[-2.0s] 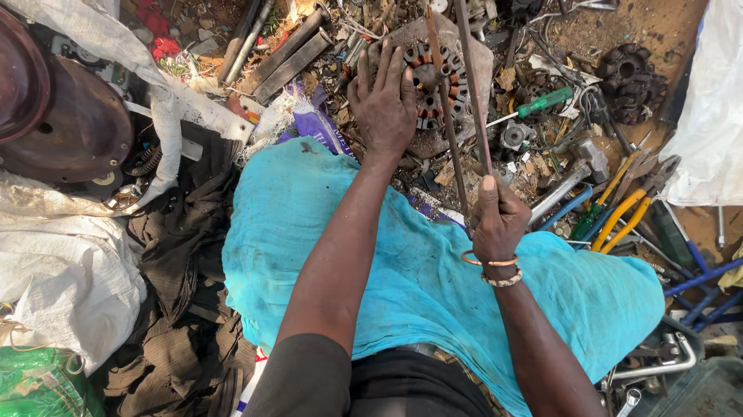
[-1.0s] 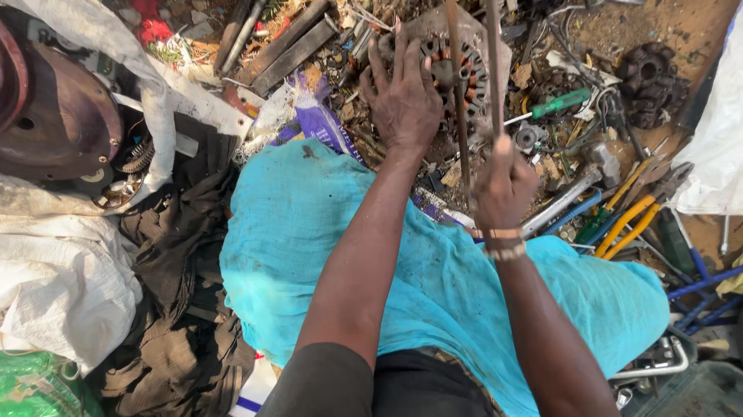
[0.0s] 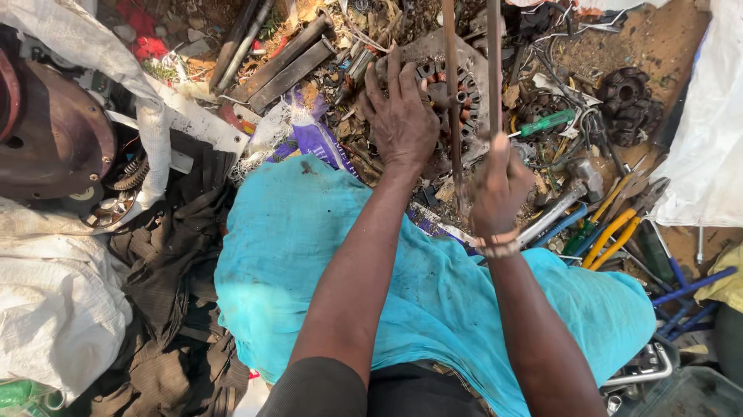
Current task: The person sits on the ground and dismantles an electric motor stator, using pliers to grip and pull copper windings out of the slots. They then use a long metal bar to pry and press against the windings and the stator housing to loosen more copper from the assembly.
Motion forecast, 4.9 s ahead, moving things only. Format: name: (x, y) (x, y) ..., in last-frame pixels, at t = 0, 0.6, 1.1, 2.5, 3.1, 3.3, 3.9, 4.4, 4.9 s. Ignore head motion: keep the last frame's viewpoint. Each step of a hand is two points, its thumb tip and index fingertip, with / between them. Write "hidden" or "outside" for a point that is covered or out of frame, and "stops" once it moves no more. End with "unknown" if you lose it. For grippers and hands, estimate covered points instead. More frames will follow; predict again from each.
metal-frame hacksaw: (478, 75) (509, 116) (481, 140) (496, 84) (513, 115) (483, 133) (489, 85) (497, 82) (480, 89)
left hand: (422, 99)/(409, 63) (430, 79)/(432, 50) (427, 84)/(422, 57) (437, 90)/(423, 61) (444, 76)/(437, 48) (426, 78)/(411, 52) (431, 86)/(418, 65) (429, 86)/(418, 63) (425, 88)/(417, 74)
right hand: (502, 145)/(478, 143) (531, 194)/(506, 187) (502, 228)/(476, 224) (520, 149)/(492, 148) (533, 196)/(504, 192) (507, 226)/(481, 220) (502, 158)/(478, 157) (522, 150)/(493, 152) (493, 156)/(473, 153)

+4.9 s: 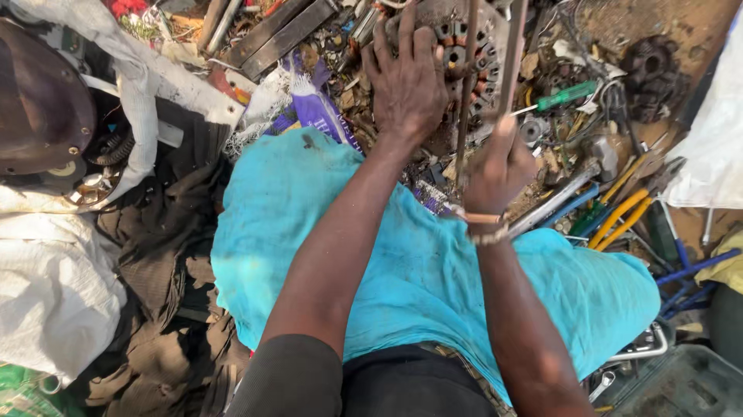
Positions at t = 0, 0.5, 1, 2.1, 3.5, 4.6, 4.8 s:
metal-frame hacksaw: (496, 60) (509, 68) (523, 88) (495, 100) (497, 111) (515, 39) (502, 98)
left hand: (434, 57)/(425, 41) (438, 55)/(427, 35) (448, 44)/(441, 11) (434, 55)/(423, 35) (446, 47)/(424, 14) (437, 63)/(424, 32) (440, 62)/(426, 26)
right hand: (506, 134)/(483, 130) (531, 141)/(505, 142) (540, 169)/(511, 164) (514, 174)/(484, 171) (518, 204)/(491, 199) (531, 106)/(504, 108) (512, 177)/(492, 174)

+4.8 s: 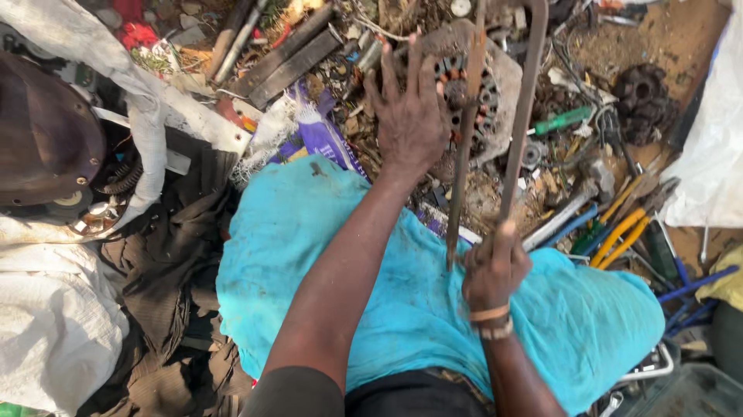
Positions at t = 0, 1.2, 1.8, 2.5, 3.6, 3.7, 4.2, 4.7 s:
metal-frame hacksaw: (502, 125) (501, 107) (513, 66) (502, 105) (495, 115) (490, 70) (503, 67) (487, 58)
left hand: (439, 90)/(425, 57) (444, 84)/(431, 53) (441, 81)/(429, 58) stops
right hand: (513, 202)/(493, 198) (524, 182)/(492, 179) (535, 136)/(507, 138) (523, 177)/(491, 174) (515, 190)/(489, 190) (514, 131)/(487, 142) (527, 134)/(495, 141) (514, 119)/(488, 137)

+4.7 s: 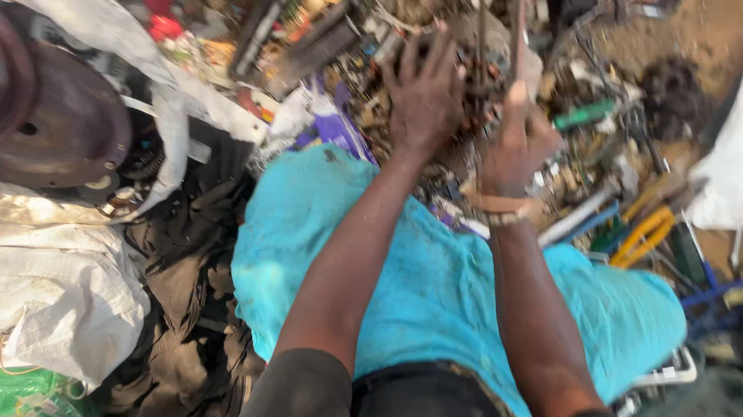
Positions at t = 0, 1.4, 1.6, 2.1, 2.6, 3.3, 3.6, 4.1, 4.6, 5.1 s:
metal-frame hacksaw: (504, 52) (520, 116) (509, 74) (513, 56) (525, 58) (522, 120) (518, 127) (518, 121) (514, 79) (508, 77)
right hand: (530, 113)/(503, 132) (539, 199)/(510, 197) (528, 146)/(502, 158) (540, 119)/(515, 135) (559, 112)/(535, 154) (549, 215)/(519, 208) (533, 226)/(507, 220) (534, 214)/(508, 208) (534, 153)/(507, 159) (532, 134)/(517, 168)

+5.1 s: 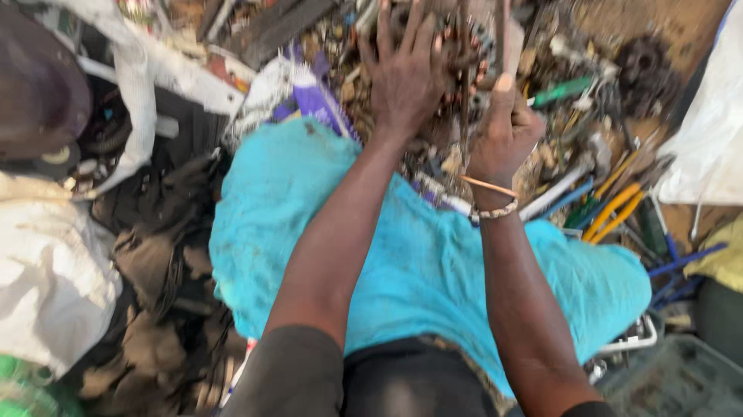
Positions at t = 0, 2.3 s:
metal-frame hacksaw: (488, 49) (499, 30)
right hand: (510, 106)/(496, 142) (515, 103)/(493, 104)

